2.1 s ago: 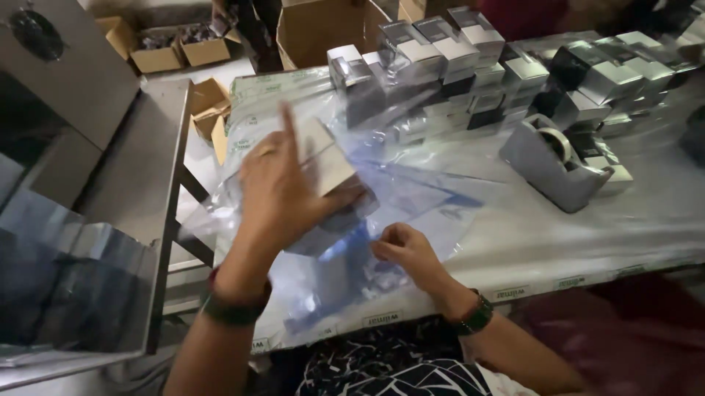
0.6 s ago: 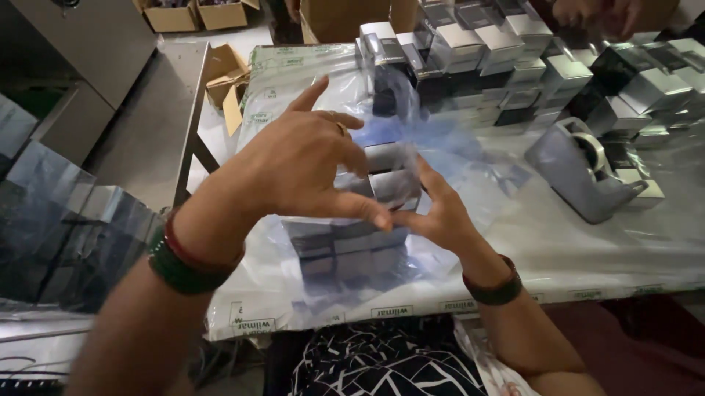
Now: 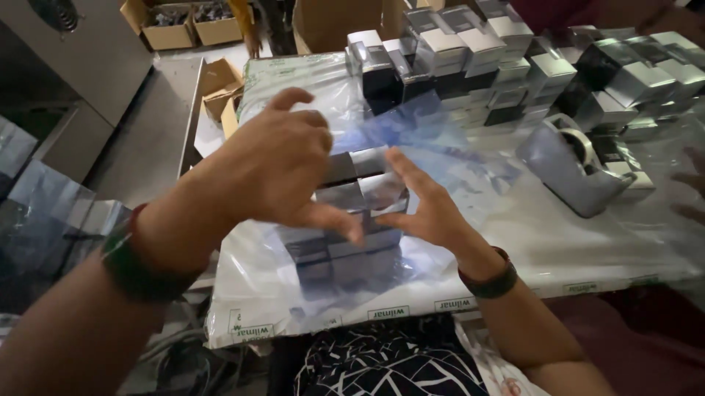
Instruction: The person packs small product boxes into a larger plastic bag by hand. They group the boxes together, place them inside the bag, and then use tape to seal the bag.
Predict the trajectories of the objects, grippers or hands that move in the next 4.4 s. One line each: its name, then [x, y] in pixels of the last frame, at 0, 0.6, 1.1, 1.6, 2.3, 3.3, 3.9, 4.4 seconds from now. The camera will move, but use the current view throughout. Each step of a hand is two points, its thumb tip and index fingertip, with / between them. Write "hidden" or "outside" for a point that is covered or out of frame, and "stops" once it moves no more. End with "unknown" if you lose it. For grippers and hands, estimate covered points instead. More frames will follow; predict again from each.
clear plastic bag of black and silver boxes: [347, 223] [351, 224] [356, 238] [350, 231] [356, 230] [340, 237] [341, 222] [318, 218]
left hand: [349, 240]/[302, 184] [318, 239]/[307, 250] [395, 180]/[407, 173] [353, 212]/[348, 199] [363, 210]/[351, 207] [259, 248]/[236, 193] [324, 235]/[321, 179] [311, 222]/[296, 150]
right hand: [380, 222]/[394, 152] [371, 235]/[355, 183] [369, 230]/[352, 190] [405, 182]/[389, 150] [405, 126]/[402, 117] [389, 244]/[371, 210] [381, 239]/[360, 202] [354, 249]/[332, 185]

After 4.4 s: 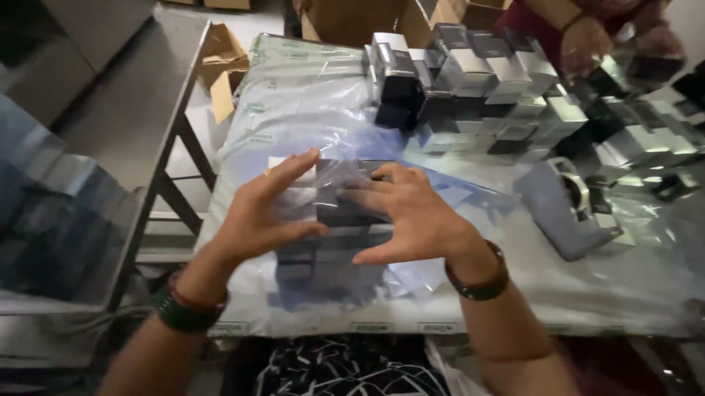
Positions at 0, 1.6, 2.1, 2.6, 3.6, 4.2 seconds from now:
clear plastic bag of black and silver boxes: [328, 229] [357, 236] [398, 210] [347, 237] [346, 233] [353, 234]
left hand: [320, 232]/[314, 157] [334, 228]/[348, 210] unknown
right hand: [361, 264]/[345, 196] [395, 255]/[379, 210] [392, 190]/[388, 185] [353, 198]/[355, 191] [357, 178]/[359, 123] [350, 146]/[345, 138]

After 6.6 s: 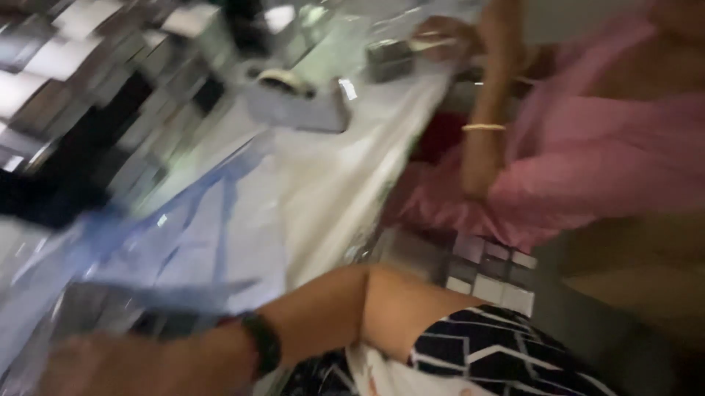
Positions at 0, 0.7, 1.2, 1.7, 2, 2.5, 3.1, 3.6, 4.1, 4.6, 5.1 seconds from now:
clear plastic bag of black and silver boxes: [132, 335] outside outside [66, 395] outside [53, 393] outside [50, 391] outside outside outside
left hand: [110, 350]/[44, 318] outside outside outside/[45, 389] outside outside outside outside outside outside outside

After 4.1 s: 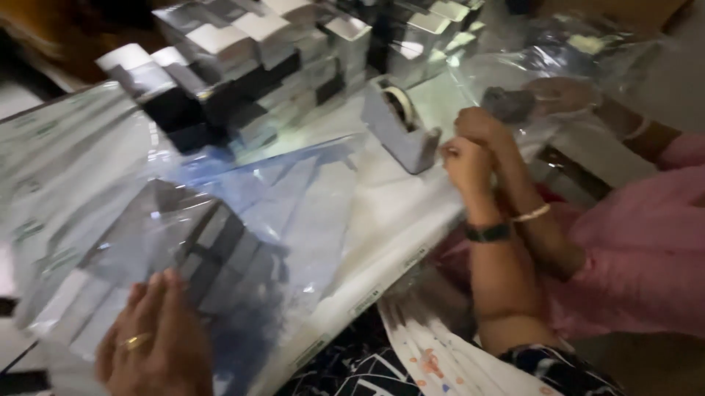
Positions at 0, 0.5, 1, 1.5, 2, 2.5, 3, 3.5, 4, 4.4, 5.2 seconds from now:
clear plastic bag of black and silver boxes: [165, 275] [173, 267] [154, 277] [168, 265] [196, 281] [201, 270] [221, 234] [213, 262] [204, 284] [205, 284] [177, 230]
left hand: [178, 298]/[174, 277] [186, 293]/[185, 258] [166, 298]/[151, 266] [175, 295]/[162, 261] [210, 282]/[194, 280] [155, 256]/[123, 257] [194, 341]/[37, 329] [122, 252]/[117, 232] [66, 243]/[66, 228] [40, 236]/[38, 229] outside
right hand: [446, 149]/[447, 146] [301, 219]/[297, 215] [210, 259]/[210, 265] [216, 268]/[211, 266] [233, 271]/[242, 274] [249, 276]/[242, 278] [288, 266]/[265, 245] [288, 265]/[261, 201] [254, 330]/[232, 247] [254, 326]/[237, 254] [223, 281]/[226, 218]

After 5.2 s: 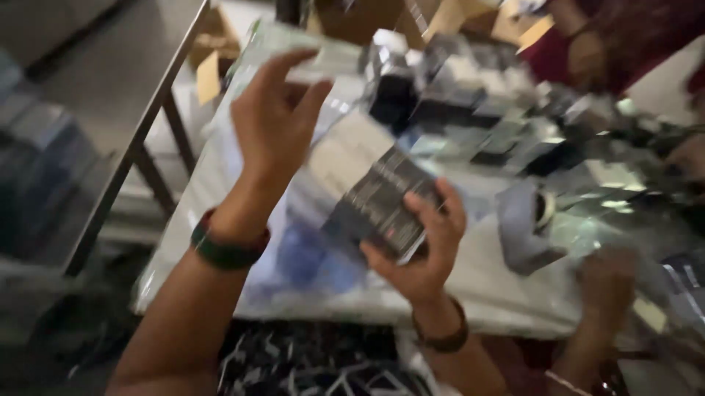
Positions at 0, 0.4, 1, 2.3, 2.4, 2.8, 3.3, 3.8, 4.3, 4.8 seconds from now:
clear plastic bag of black and silver boxes: [369, 192] [339, 224] [329, 236] [336, 225] [337, 227] [342, 225] [337, 223] [326, 219] [329, 219] [318, 219]
left hand: [323, 91]/[302, 60] [316, 177]/[313, 166] [309, 192]/[308, 177] [317, 190]/[313, 173] [321, 190]/[316, 173] [323, 187]/[319, 172] [321, 187]/[314, 170] [308, 182]/[308, 175] [314, 179]/[315, 175] [302, 179]/[302, 173]
right hand: [365, 243]/[410, 202] [463, 232]/[455, 192] [534, 253]/[566, 233] [568, 242]/[568, 225] [567, 241]/[568, 225] [563, 245]/[569, 235] [577, 240]/[586, 230] [593, 299]/[611, 296] [569, 286]/[569, 282] [573, 278]/[564, 282]

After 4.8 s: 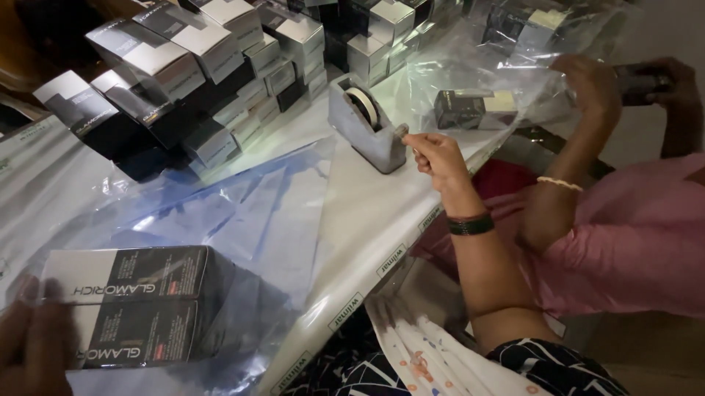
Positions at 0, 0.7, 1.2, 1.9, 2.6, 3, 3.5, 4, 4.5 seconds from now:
left hand: [47, 301]/[50, 286] [58, 297]/[51, 279] [67, 297]/[57, 280] [74, 298]/[58, 283] [81, 301]/[59, 287] [81, 306]/[57, 292] [84, 306]/[49, 287] [84, 309]/[37, 286] [89, 309]/[38, 290]
right hand: [410, 137]/[408, 144] [416, 137]/[412, 146] [421, 154]/[423, 151] [451, 163]/[448, 159] [408, 130]/[401, 142] [409, 140]/[406, 143] [409, 137]/[411, 136] [407, 140]/[407, 143] [411, 136]/[411, 139]

